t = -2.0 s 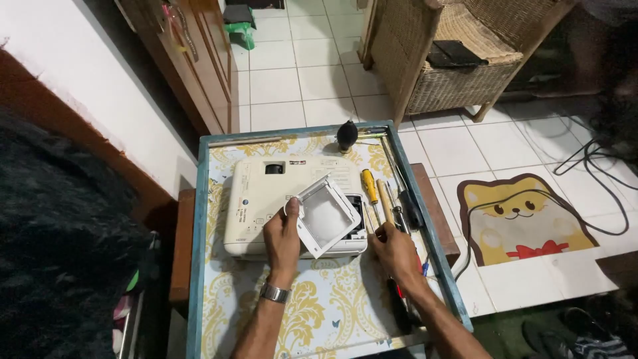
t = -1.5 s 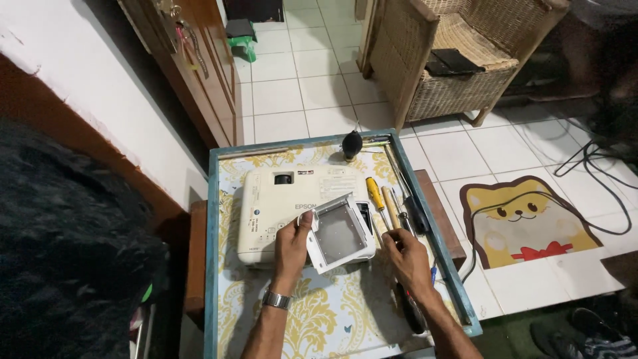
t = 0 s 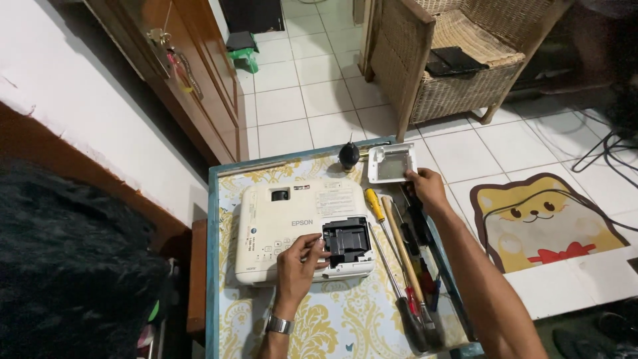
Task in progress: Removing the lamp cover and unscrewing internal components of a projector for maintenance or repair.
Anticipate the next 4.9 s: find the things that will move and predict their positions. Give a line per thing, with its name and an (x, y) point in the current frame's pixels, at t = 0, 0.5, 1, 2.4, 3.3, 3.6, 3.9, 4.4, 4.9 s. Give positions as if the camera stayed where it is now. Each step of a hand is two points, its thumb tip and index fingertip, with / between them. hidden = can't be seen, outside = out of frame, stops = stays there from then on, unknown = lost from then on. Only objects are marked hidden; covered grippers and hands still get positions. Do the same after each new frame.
white projector lamp cover: (392, 164) (382, 161) (360, 176) stops
black-handled screwdriver: (406, 312) (406, 312) (406, 312) (477, 252) (331, 177) (331, 176) (326, 172) (329, 174) (319, 167)
left hand: (322, 244)/(323, 237) (323, 245)/(324, 237) (322, 244)/(324, 237) (302, 236)/(311, 232) (323, 223)/(331, 221) (322, 220)/(333, 220) (323, 221)/(332, 220) (323, 223)/(332, 218) (322, 220)/(330, 209)
right hand: (407, 171)/(405, 174) (394, 170)/(406, 167) (392, 220)/(394, 220) (470, 263)/(499, 240) (323, 183)/(328, 143) (323, 184)/(326, 147) (317, 181)/(320, 145) (308, 176)/(326, 148) (308, 171)/(306, 143)

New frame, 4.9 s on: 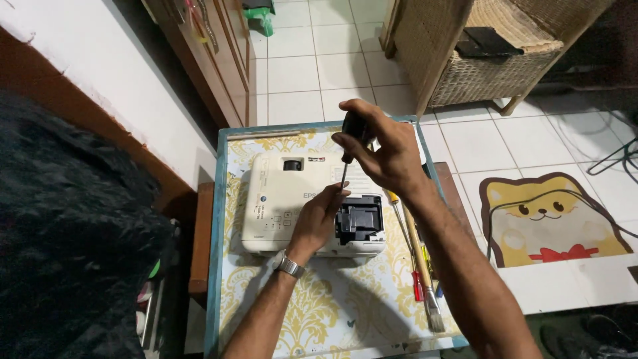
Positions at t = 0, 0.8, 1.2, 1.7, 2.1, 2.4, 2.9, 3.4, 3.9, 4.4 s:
black-handled screwdriver: (352, 135) (344, 144) (369, 148) (335, 150) (346, 146) (343, 145) (331, 148) (350, 146) (376, 135) (379, 142)
left hand: (338, 196)/(347, 185) (346, 192)/(342, 196) (341, 194)/(343, 193) (334, 197)/(332, 201) (330, 202)/(337, 202) (340, 202)/(340, 198) (337, 207)/(336, 200) (336, 206)/(340, 192) (325, 208)/(341, 195) (331, 207)/(344, 197)
right hand: (337, 139)/(340, 106) (342, 162)/(326, 156) (338, 187)/(335, 180) (328, 192)/(332, 181) (332, 189)/(329, 178) (332, 188)/(330, 178) (328, 191)/(321, 181) (336, 186)/(334, 180) (351, 179)/(346, 159) (354, 186)/(349, 170)

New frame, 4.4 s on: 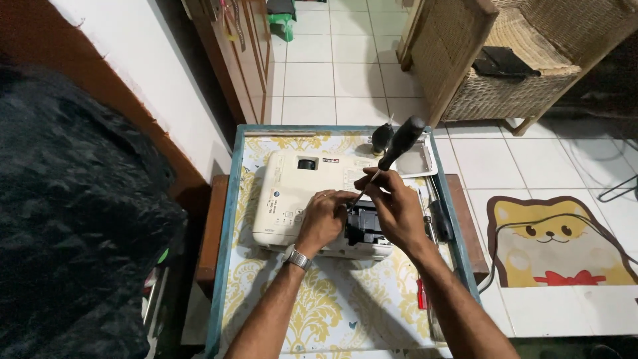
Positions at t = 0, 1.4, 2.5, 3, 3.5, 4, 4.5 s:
black-handled screwdriver: (399, 145) (372, 171) (375, 174) (359, 168) (359, 167) (366, 174) (371, 168)
left hand: (343, 207)/(357, 198) (350, 228)/(344, 229) (363, 229)/(357, 230) (354, 225)/(346, 227) (339, 236)/(341, 224) (346, 231)/(348, 221) (342, 228)/(345, 226)
right hand: (369, 187)/(365, 172) (356, 212)/(357, 205) (387, 181)/(357, 170) (361, 186)/(347, 182) (351, 202)/(354, 191) (359, 204)/(348, 203) (349, 218)/(351, 202)

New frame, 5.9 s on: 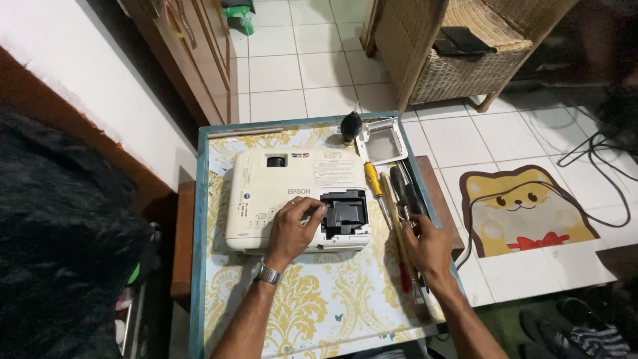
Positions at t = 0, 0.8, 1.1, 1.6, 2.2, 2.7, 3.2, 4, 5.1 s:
black projector lamp module: (345, 212) (345, 212) (345, 212) (337, 211) (341, 212) (360, 180) (386, 141) (379, 140) (381, 137)
left hand: (323, 208)/(324, 209) (327, 215)/(327, 208) (327, 228)/(333, 205) (334, 234)/(328, 211) (329, 228)/(330, 206) (311, 197)/(320, 190) (323, 205)/(324, 204) (318, 205)/(322, 204) (235, 233)/(223, 223)
right hand: (404, 224)/(408, 220) (396, 228)/(402, 221) (367, 223)/(374, 208) (345, 228)/(346, 205) (352, 226)/(355, 206) (360, 202)/(367, 177) (387, 151)/(395, 134) (390, 145)/(397, 124) (340, 253)/(359, 219)

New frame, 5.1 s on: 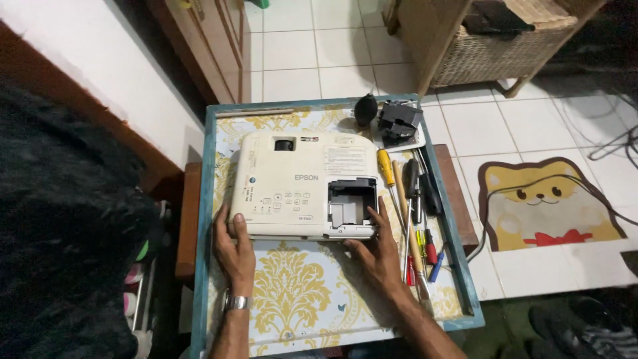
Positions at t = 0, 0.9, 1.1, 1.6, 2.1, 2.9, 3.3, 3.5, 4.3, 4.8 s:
yellow-handled screwdriver: (386, 169) (386, 169) (386, 169) (389, 159) (407, 196) (376, 199) (384, 183) (381, 180) (339, 200) (358, 213)
left hand: (239, 217)/(228, 206) (235, 215)/(237, 210) (243, 218)/(237, 202) (246, 216)/(240, 203) (247, 216)/(242, 203) (246, 215)/(242, 203) (247, 216)/(241, 203) (246, 216)/(242, 203) (246, 217)/(242, 205) (354, 230)/(357, 209)
right hand: (347, 242)/(369, 208) (404, 203)/(406, 190) (396, 185)/(399, 173) (385, 181)/(399, 165) (400, 197)/(456, 161) (386, 204)/(421, 167) (389, 194)/(421, 157) (387, 192)/(420, 153) (350, 206)/(351, 187) (364, 202)/(349, 183)

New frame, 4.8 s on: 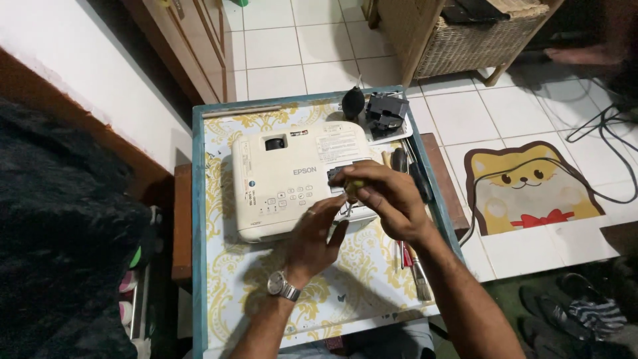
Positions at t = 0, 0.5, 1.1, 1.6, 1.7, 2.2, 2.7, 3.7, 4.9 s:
yellow-handled screwdriver: (354, 187) (356, 182) (368, 183) (364, 192) (360, 194) (372, 179) (372, 184) (426, 168) (405, 164)
left hand: (348, 220)/(349, 199) (357, 208)/(354, 213) (355, 215)/(357, 218) (354, 211)/(355, 214) (356, 213)/(353, 215) (347, 220)/(346, 209) (351, 220)/(349, 212) (310, 205)/(313, 198) (209, 153)/(207, 153)
right hand: (356, 189)/(341, 172) (355, 199)/(363, 163) (390, 173)/(357, 201) (347, 210)/(352, 204) (347, 209)/(353, 205) (355, 202)/(347, 198) (355, 208)/(349, 200) (407, 182)/(414, 175) (389, 189)/(396, 178)

